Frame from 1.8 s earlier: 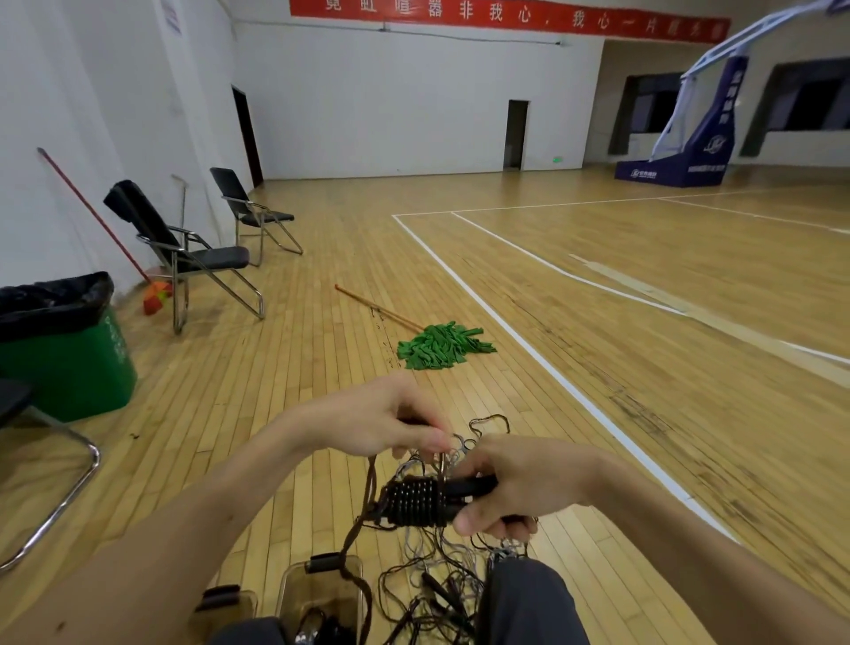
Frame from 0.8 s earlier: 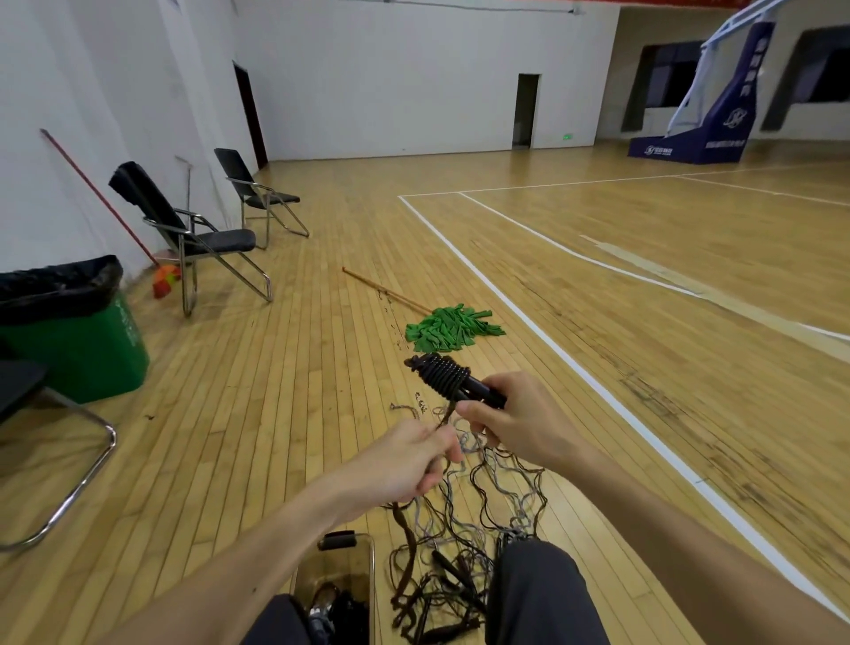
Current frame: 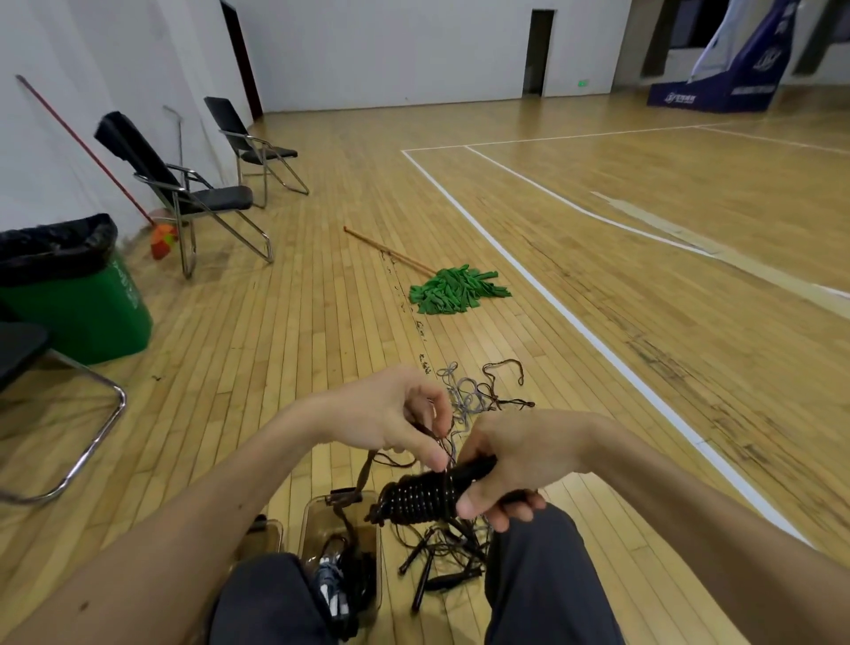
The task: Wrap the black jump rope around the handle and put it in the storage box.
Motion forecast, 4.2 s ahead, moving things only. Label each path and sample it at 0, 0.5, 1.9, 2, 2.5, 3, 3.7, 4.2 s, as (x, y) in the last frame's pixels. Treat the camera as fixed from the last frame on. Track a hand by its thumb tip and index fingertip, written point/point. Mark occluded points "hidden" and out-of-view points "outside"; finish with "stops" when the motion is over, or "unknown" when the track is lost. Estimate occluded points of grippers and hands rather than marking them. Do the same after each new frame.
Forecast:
black jump rope: (425, 496) (419, 396) (421, 481) (414, 480) (383, 430) (416, 378) (445, 448) (399, 495)
left hand: (452, 464)/(445, 438) (436, 386)/(452, 408) (448, 455)/(446, 442) (446, 447)/(441, 437) (423, 394)/(425, 404) (431, 417)/(447, 447) (444, 445)/(433, 449) (437, 451)/(433, 449)
right hand: (454, 506)/(475, 509) (446, 436)/(452, 433) (448, 494)/(464, 484) (443, 494)/(458, 485) (417, 455)/(426, 423) (434, 408)/(451, 388) (449, 469)/(465, 473) (432, 503)/(447, 502)

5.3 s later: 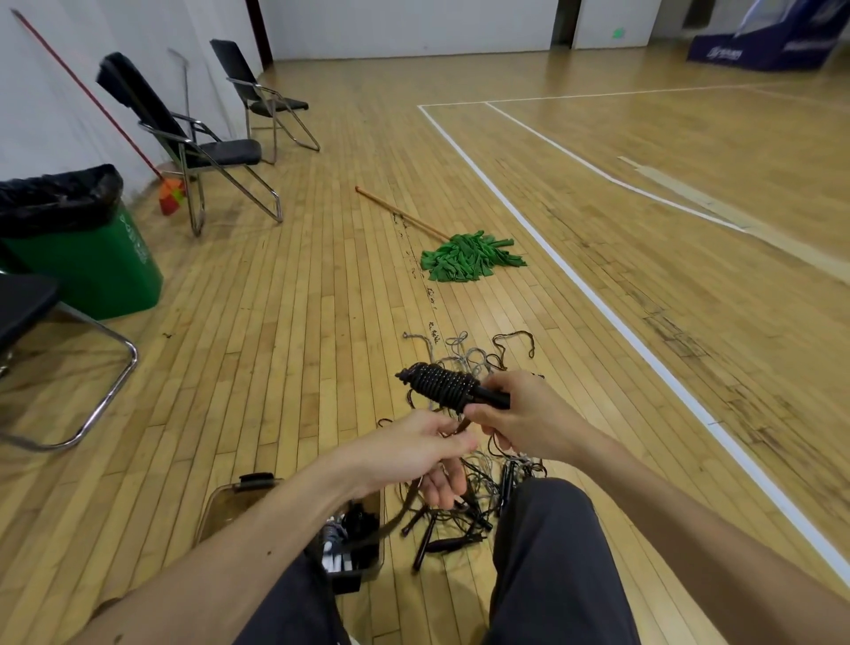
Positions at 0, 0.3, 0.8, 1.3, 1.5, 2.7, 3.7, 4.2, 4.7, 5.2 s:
black jump rope: (448, 387) (462, 453) (425, 486) (431, 355) (431, 373) (442, 476) (435, 418) (402, 434) (289, 483) (251, 572)
left hand: (476, 434)/(477, 444) (463, 444)/(451, 460) (464, 432)/(461, 443) (443, 398)/(445, 416) (451, 381)/(454, 417) (479, 430)/(459, 424) (422, 452)/(432, 445) (408, 414)/(422, 438) (270, 455)/(290, 468) (223, 535)/(234, 560)
right hand: (465, 406)/(476, 411) (481, 461)/(500, 474) (461, 499)/(482, 501) (453, 402)/(457, 410) (447, 428)/(450, 427) (469, 528)/(485, 528) (457, 445)/(462, 430) (438, 512)/(439, 440) (272, 479)/(281, 462) (231, 532)/(231, 558)

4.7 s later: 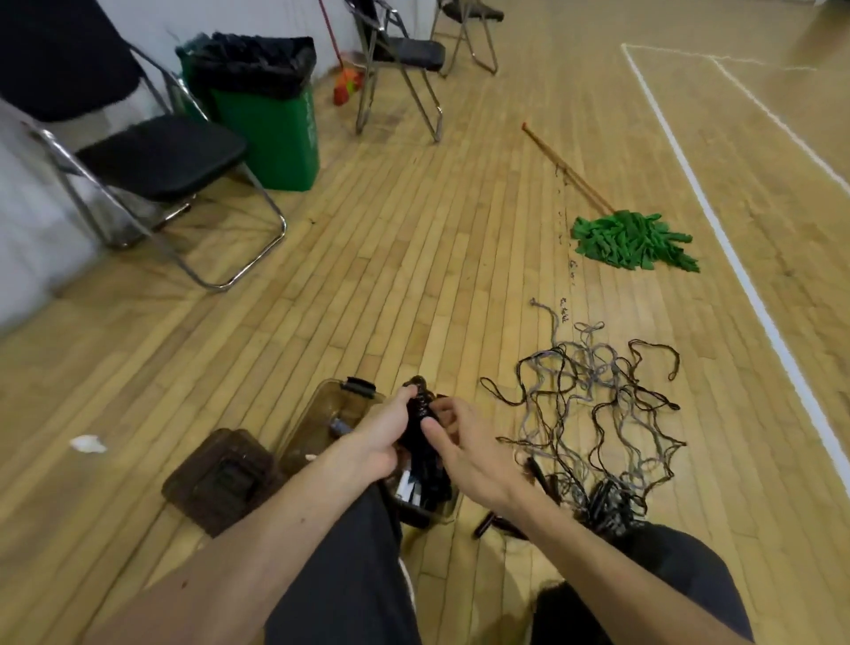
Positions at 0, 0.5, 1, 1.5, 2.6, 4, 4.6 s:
black jump rope: (420, 419) (339, 464) (326, 446) (334, 446) stops
jump rope with black handles and dark brown cord: hidden hidden hidden (471, 480) (494, 506) (531, 435) (487, 417)
left hand: (419, 388)/(431, 408) (329, 427)/(330, 452) (327, 440)/(325, 452) (461, 405)/(462, 410) (497, 493)/(494, 483) (532, 438)/(547, 428) (497, 417)/(502, 411)
right hand: (424, 418)/(430, 401) (339, 430)/(332, 451) (325, 433)/(321, 456) (460, 421)/(453, 435) (492, 505)/(493, 510) (538, 503)/(562, 491) (496, 452)/(492, 462)

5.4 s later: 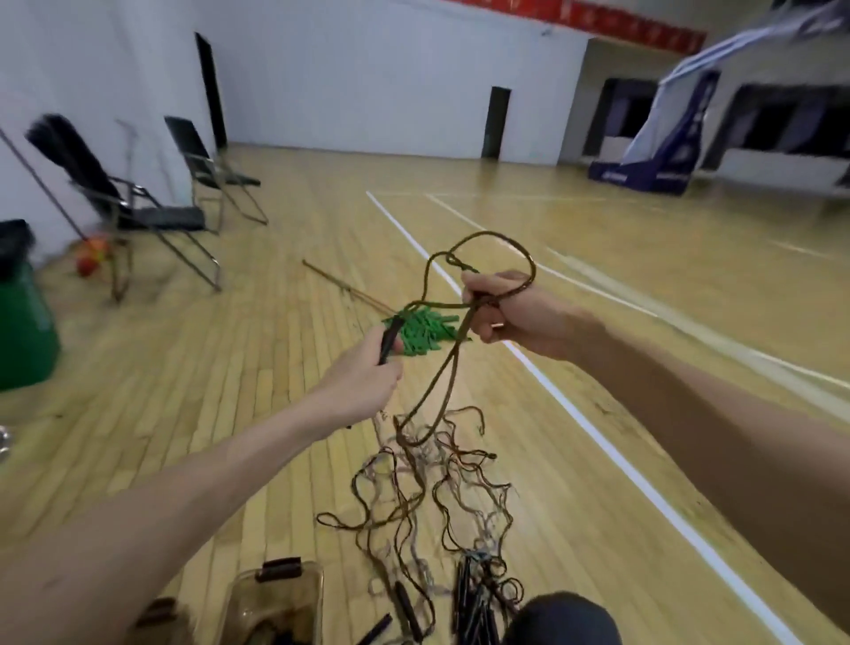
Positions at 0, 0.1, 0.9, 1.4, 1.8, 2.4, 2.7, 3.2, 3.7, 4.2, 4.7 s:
jump rope with black handles and dark brown cord: (432, 332) (453, 284) (512, 246) (393, 330) (412, 345) (334, 520) (458, 493) (557, 501) (458, 524) (442, 490) (460, 486)
left hand: (396, 352)/(404, 346) (407, 327)/(407, 316) (444, 265)/(442, 293) (401, 221)/(404, 243) (400, 240)/(380, 296) (310, 423)/(314, 460) (416, 444)/(423, 457) (445, 359)/(457, 337) (403, 367)/(370, 440) (413, 383)/(377, 438) (396, 356)/(413, 437)
right hand: (462, 273)/(468, 298) (473, 234)/(481, 262) (619, 163)/(609, 208) (424, 298)/(433, 306) (361, 439)/(359, 460) (301, 407)/(274, 484) (407, 428)/(356, 460) (435, 421)/(442, 450) (394, 540)/(427, 543) (407, 510)/(411, 531) (414, 486)/(448, 553)

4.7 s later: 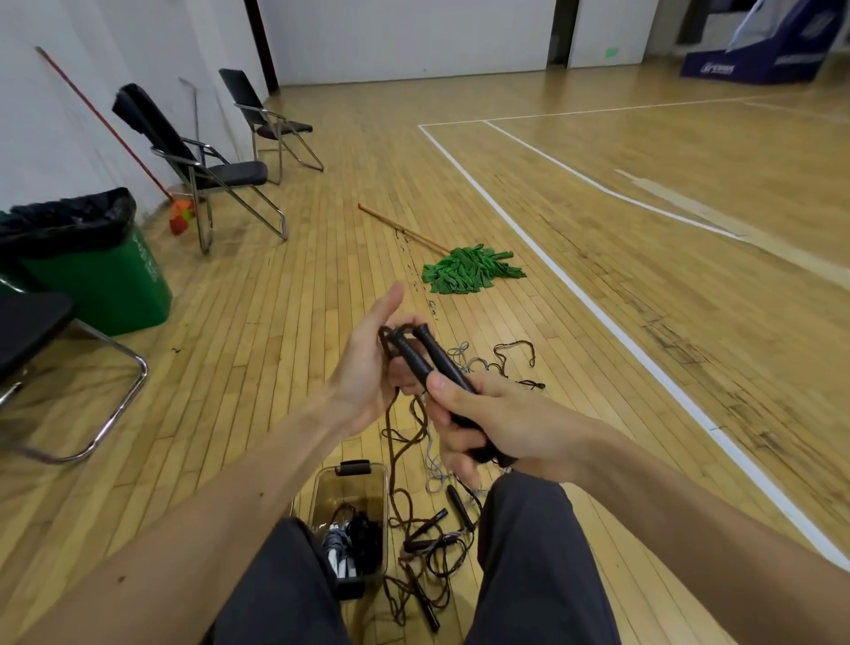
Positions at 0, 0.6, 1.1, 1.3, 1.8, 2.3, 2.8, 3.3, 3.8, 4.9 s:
jump rope with black handles and dark brown cord: (432, 370) (476, 358) (444, 451) (443, 462) (446, 375) (460, 333) (491, 348) (444, 417) (455, 309) (488, 314)
left hand: (409, 287)/(426, 350) (458, 397)/(452, 402) (465, 429)/(431, 430) (483, 413)/(436, 428) (469, 337)/(454, 377) (457, 348)/(483, 357) (450, 395)/(442, 401) (463, 346)/(461, 363) (441, 303)/(456, 318) (453, 375)/(437, 397)
right hand: (421, 382)/(446, 427) (464, 371)/(476, 396) (443, 470)/(473, 478) (440, 486)/(474, 492) (441, 404)/(448, 408) (458, 350)/(457, 333) (487, 363)/(492, 350) (433, 444)/(429, 427) (450, 335)/(451, 318) (480, 328)/(486, 309)

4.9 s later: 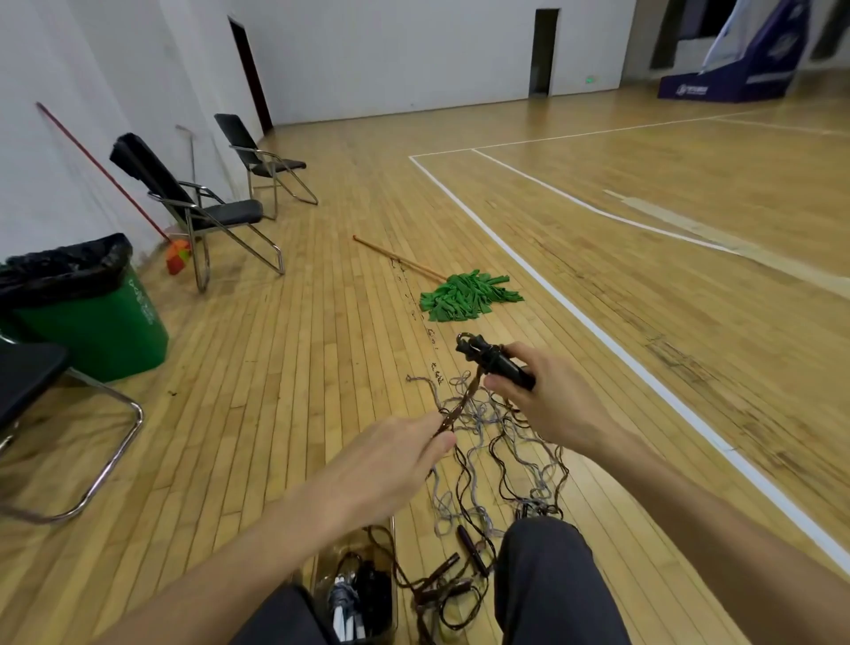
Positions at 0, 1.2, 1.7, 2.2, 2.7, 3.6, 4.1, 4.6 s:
jump rope with black handles and dark brown cord: (491, 362) (398, 418) (418, 380) (476, 354) (471, 395) (411, 487) (391, 442) (398, 427)
left hand: (458, 432)/(443, 455) (396, 409)/(403, 412) (418, 389)/(433, 422) (442, 423)/(436, 474) (438, 438)/(428, 432) (428, 433)/(423, 431) (401, 401)/(397, 417) (401, 435)/(426, 444)
right hand: (483, 376)/(488, 354) (387, 451)/(410, 420) (416, 410)/(436, 390) (467, 377)/(492, 367) (473, 420)/(486, 403) (429, 514)/(427, 489) (400, 484)/(423, 438) (398, 465)/(409, 402)

